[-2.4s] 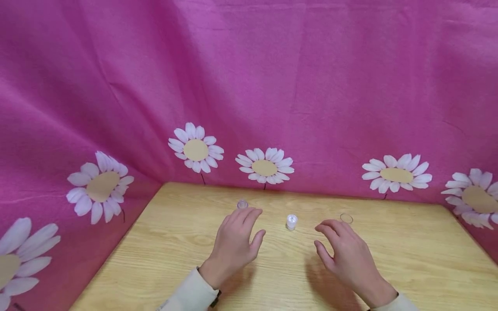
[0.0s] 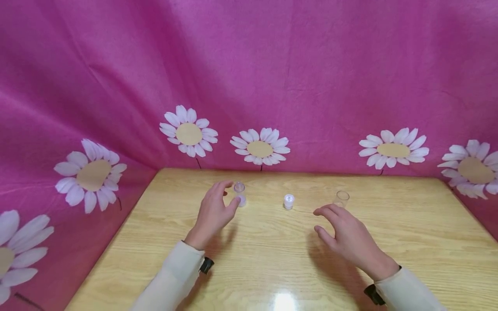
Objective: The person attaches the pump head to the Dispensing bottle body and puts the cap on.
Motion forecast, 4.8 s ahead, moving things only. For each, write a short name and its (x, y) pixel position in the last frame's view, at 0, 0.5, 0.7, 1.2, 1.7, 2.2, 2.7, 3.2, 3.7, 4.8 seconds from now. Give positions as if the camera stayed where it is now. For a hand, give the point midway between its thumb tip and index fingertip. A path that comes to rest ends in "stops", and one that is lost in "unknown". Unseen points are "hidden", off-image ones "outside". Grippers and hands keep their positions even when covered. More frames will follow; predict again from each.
clear plastic bottle body: (240, 194) (240, 194) (240, 194) (240, 194) (240, 194) (241, 193) (241, 194) (241, 194) (238, 194) (254, 196)
left hand: (240, 188) (236, 186) (237, 186) (237, 187) (242, 191) (247, 190) (248, 191) (248, 192) (247, 194) (261, 194)

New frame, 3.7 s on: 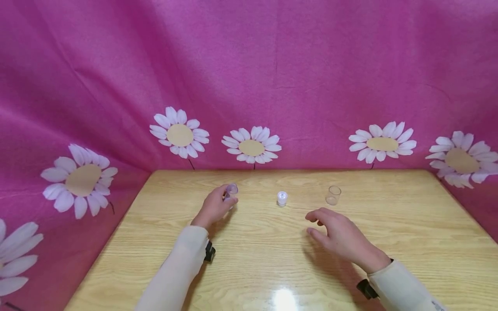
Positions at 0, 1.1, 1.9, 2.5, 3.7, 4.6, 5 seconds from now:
clear plastic bottle body: (230, 194) (246, 195) (248, 193) (255, 196) stops
left hand: (240, 193) (254, 192) (253, 194) (259, 196) stops
right hand: (307, 222) (307, 220) (307, 220) (308, 217) (299, 199) (291, 189) (282, 191)

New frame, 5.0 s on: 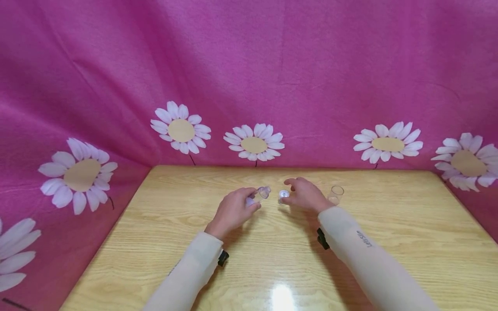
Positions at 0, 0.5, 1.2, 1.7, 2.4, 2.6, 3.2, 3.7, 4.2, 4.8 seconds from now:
white pump head: (284, 197) (283, 197) (288, 196) (291, 196) (292, 197) (292, 197) (293, 196) stops

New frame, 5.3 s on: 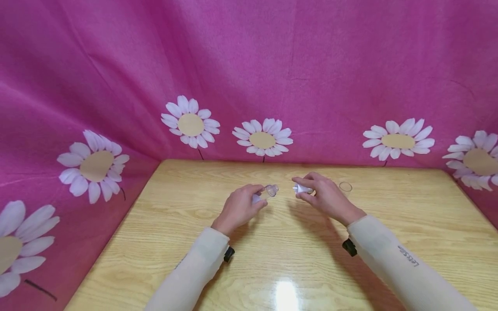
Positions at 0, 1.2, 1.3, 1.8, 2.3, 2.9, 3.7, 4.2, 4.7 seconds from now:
clear plastic bottle body: (265, 194) (268, 198) (268, 198) (272, 200) stops
white pump head: (302, 189) (299, 185) (299, 186) (292, 189) (291, 192) stops
left hand: (268, 193) (271, 196) (272, 197) (276, 198) stops
right hand: (296, 184) (298, 186) (298, 185) (293, 188) (292, 191) (292, 191) (289, 187) (292, 193) (292, 194)

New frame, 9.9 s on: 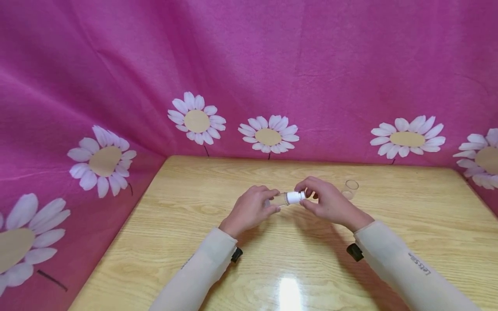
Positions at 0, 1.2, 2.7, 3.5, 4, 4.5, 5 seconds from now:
white pump head: (296, 197) (295, 197) (296, 197) (290, 194) (287, 193) (288, 193) (291, 192)
right hand: (299, 195) (297, 194) (297, 196) (324, 181) (349, 187) (344, 190) (347, 193)

